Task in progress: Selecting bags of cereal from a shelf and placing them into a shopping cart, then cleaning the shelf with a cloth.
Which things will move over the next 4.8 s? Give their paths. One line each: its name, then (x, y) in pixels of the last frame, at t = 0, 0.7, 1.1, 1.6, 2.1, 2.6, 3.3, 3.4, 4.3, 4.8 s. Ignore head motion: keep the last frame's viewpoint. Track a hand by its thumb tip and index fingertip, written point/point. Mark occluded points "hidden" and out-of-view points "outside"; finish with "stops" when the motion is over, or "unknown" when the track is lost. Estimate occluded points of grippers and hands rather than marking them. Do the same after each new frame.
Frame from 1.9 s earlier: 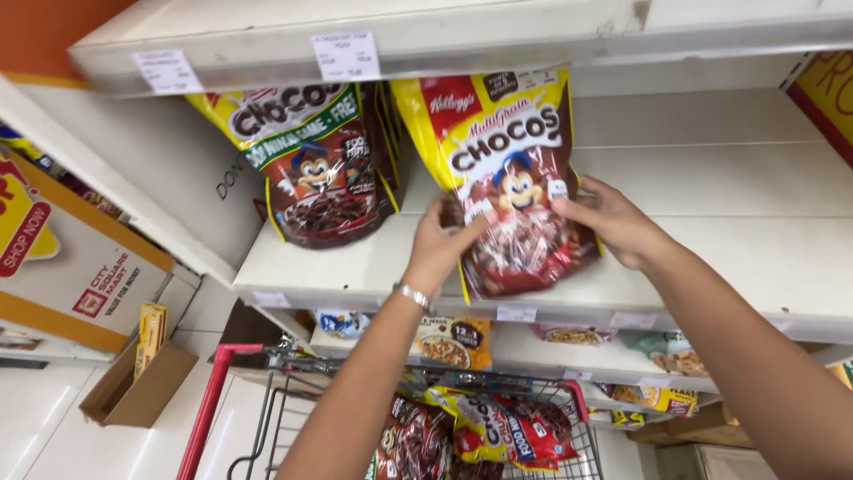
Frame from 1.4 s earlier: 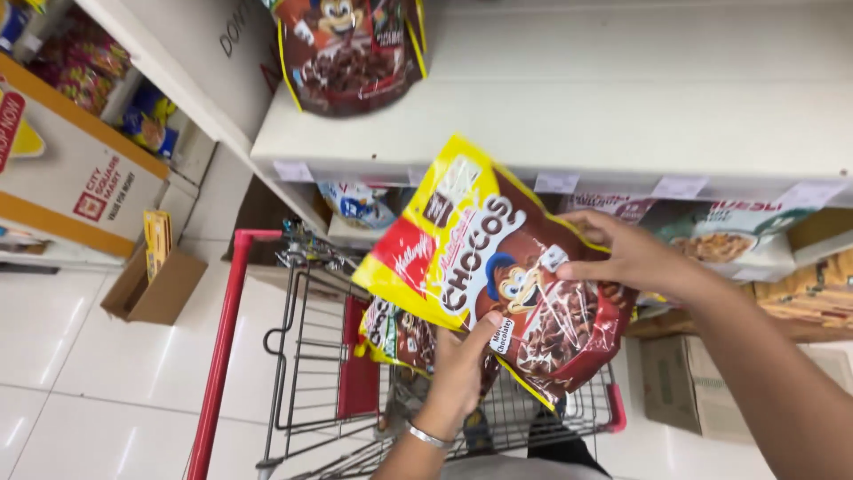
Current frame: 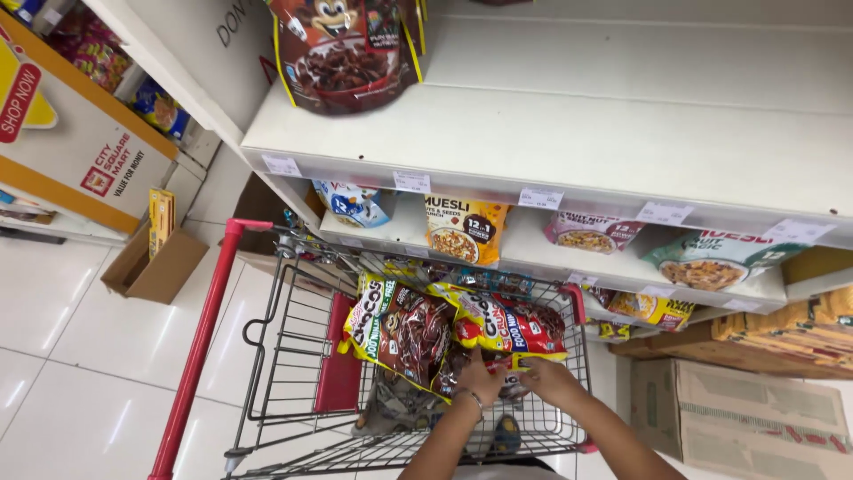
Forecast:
yellow and brown Chocos bag: (514, 373) (494, 369) stops
Chocos bag with green banner: (346, 47) (346, 47) (328, 21) (319, 108) (495, 319) (530, 392) (516, 402) stops
yellow and brown Chocos bag: hidden hidden hidden hidden (360, 15) (360, 15) (360, 15) (360, 15) (354, 33) (378, 92)
left hand: (500, 366)/(477, 349) (329, 105)/(277, 73) (342, 83)/(271, 44) (323, 189)/(299, 152) (478, 376)/(449, 320) (513, 407)/(503, 377) (449, 311)/(452, 301) (403, 246)/(411, 235) (345, 72)/(323, 49) (373, 185)/(358, 142)
right hand: (519, 377)/(529, 356) (383, 96)/(411, 49) (363, 69)/(412, 0) (383, 167)/(415, 83) (521, 368)/(566, 297) (546, 413)/(573, 389) (524, 366)/(524, 353) (497, 292)/(491, 286) (388, 45)/(422, 27) (454, 150)/(482, 109)

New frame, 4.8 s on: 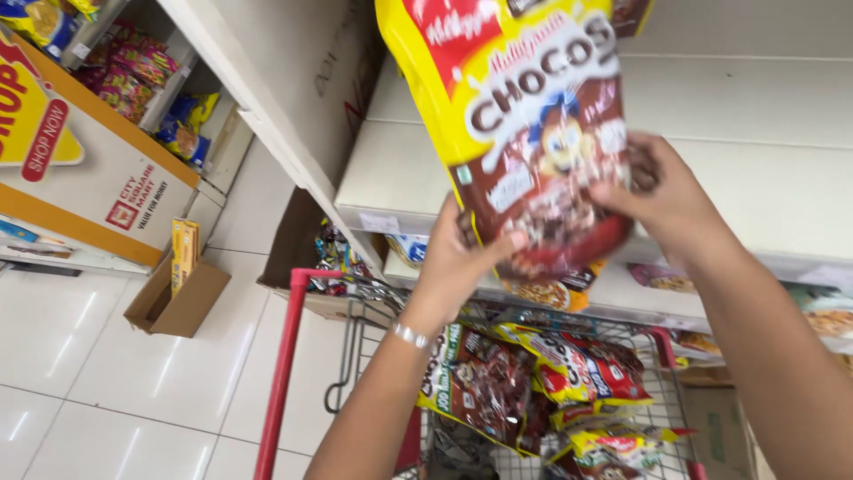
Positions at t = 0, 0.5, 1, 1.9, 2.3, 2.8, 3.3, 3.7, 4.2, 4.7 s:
yellow and brown Chocos bag: (530, 133) (685, 381) (670, 461) (658, 468) stops
gray patterned cloth: (460, 451) (460, 451) (460, 451) (472, 446) (479, 448) (488, 451) (479, 440) (497, 457) (542, 444) (481, 264)
left hand: (520, 236)/(489, 185) (649, 440)/(621, 383) (611, 475)/(591, 439) (506, 466)/(500, 454) (487, 462)/(481, 449) (489, 461)/(486, 452) (501, 458)/(492, 444) (481, 456)/(478, 420) (514, 408)/(502, 389) (417, 234)/(396, 214)
right hand: (597, 190)/(616, 141) (711, 436)/(733, 387) outside/(684, 432) (518, 479)/(511, 470) (504, 479)/(493, 471) outside/(490, 471) (488, 469)/(486, 444) (501, 454)/(496, 432) (563, 400)/(555, 376) (470, 246)/(474, 204)

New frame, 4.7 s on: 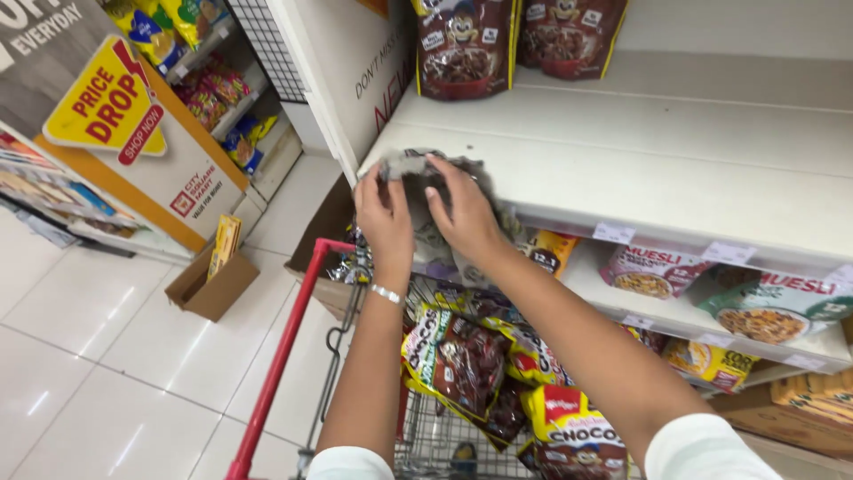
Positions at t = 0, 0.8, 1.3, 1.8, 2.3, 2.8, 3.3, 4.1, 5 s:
gray patterned cloth: (446, 220) (442, 174) (538, 177) (694, 209) outside outside (550, 198) (564, 179) (850, 220)
left hand: (394, 178)/(381, 163) (442, 131)/(439, 124) (558, 129)/(554, 129) (727, 159)/(717, 162) outside outside (561, 154)/(543, 134) (576, 118)/(568, 101) outside
right hand: (431, 189)/(436, 154) (434, 146)/(439, 129) (551, 151)/(555, 138) (710, 181)/(710, 175) outside outside (555, 185)/(551, 161) (583, 131)/(586, 113) outside

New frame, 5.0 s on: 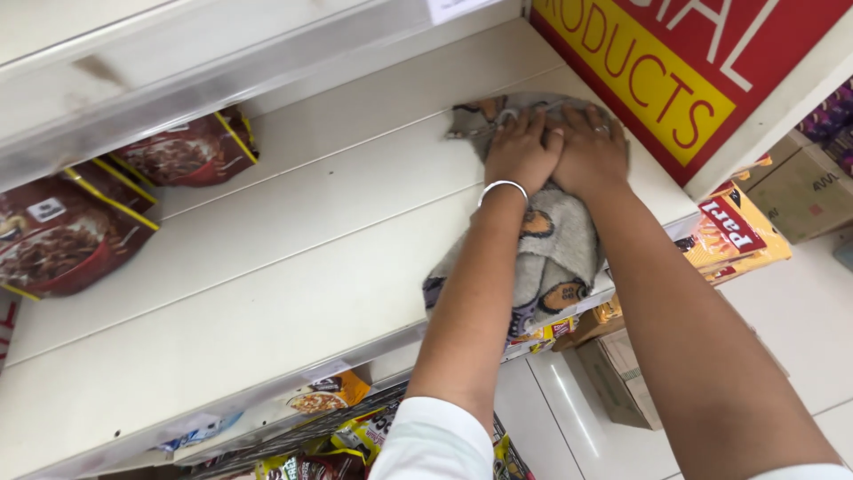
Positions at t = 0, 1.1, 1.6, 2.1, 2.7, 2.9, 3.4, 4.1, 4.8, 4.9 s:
gray patterned cloth: (533, 213) (244, 336) (148, 388) outside outside outside outside outside outside outside
left hand: (557, 132)/(540, 107) (225, 294)/(220, 271) (108, 362)/(117, 349) (105, 471)/outside outside outside outside outside outside outside
right hand: (549, 137)/(549, 113) (213, 314)/(218, 275) (121, 365)/(119, 344) (132, 476)/(126, 466) outside/(323, 477) outside/(327, 476) outside/(318, 478) outside outside outside

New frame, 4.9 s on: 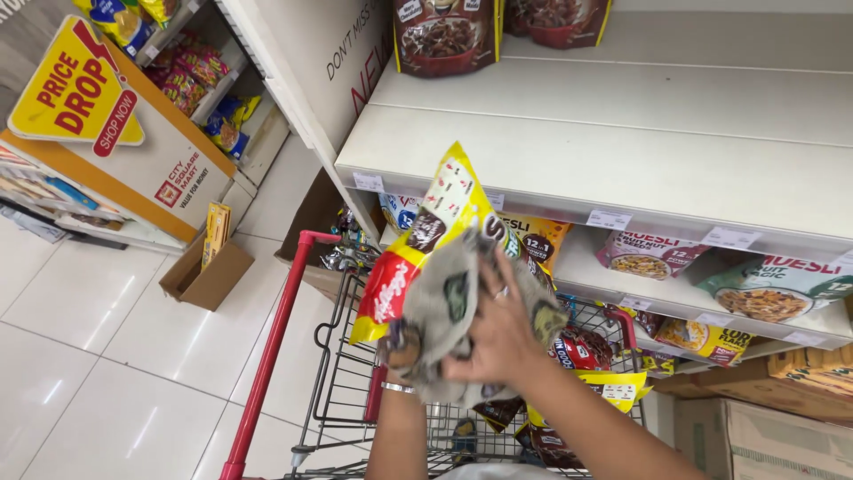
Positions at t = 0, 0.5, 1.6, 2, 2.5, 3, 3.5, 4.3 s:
Chocos bag with green banner: (450, 264) (445, 271) (480, 288) (482, 282) (480, 282) (468, 241) (443, 111) (428, 63)
gray patterned cloth: (467, 320) (493, 311) (561, 345) (537, 361) (542, 337) (530, 306) (512, 188) (504, 115)
left hand: (388, 324)/(424, 277) (382, 325)/(403, 269) (393, 263)/(438, 243) (404, 239)/(434, 230) (420, 274)/(415, 259) (400, 256)/(411, 250) (369, 122)/(382, 121) (380, 44)/(384, 31)
right hand: (432, 356)/(427, 306) (509, 279)/(522, 239) (566, 295)/(556, 290) (553, 310)/(545, 311) (562, 308)/(559, 295) (560, 281)/(555, 268) (527, 145)/(530, 122) (517, 69)/(527, 43)

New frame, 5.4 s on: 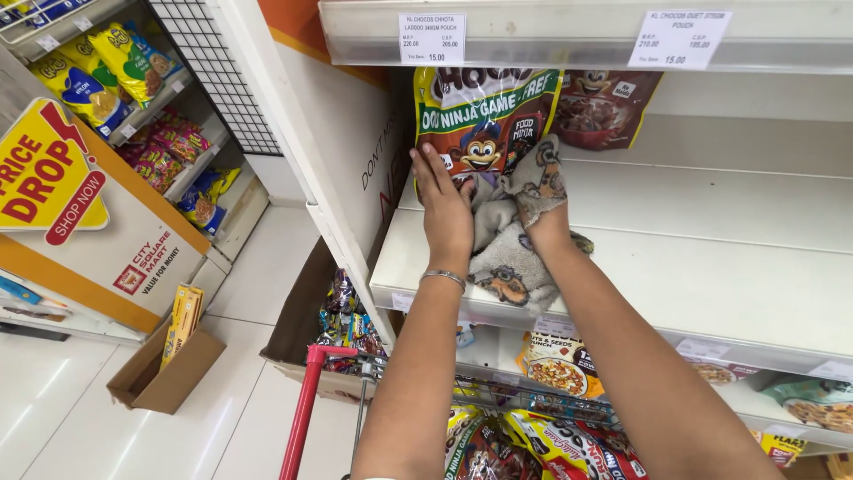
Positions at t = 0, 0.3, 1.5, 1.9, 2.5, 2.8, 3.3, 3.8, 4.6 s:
red and yellow Chocos Crunchy Bites bag: (576, 449) (576, 449) (576, 449) (600, 451) (565, 435) (528, 473) outside (508, 478) outside
gray patterned cloth: (522, 233) (543, 246) outside outside outside outside outside outside (528, 470)
left hand: (471, 183)/(426, 144) (492, 206)/(430, 182) outside (554, 439)/(543, 461) (532, 443)/(538, 427) outside/(481, 436) outside/(475, 438) (457, 475)/(482, 441) (448, 479)/(482, 448)
right hand: (517, 191)/(527, 171) (555, 210)/(567, 185) outside outside outside outside/(674, 473) outside outside/(483, 466) outside/(515, 471)

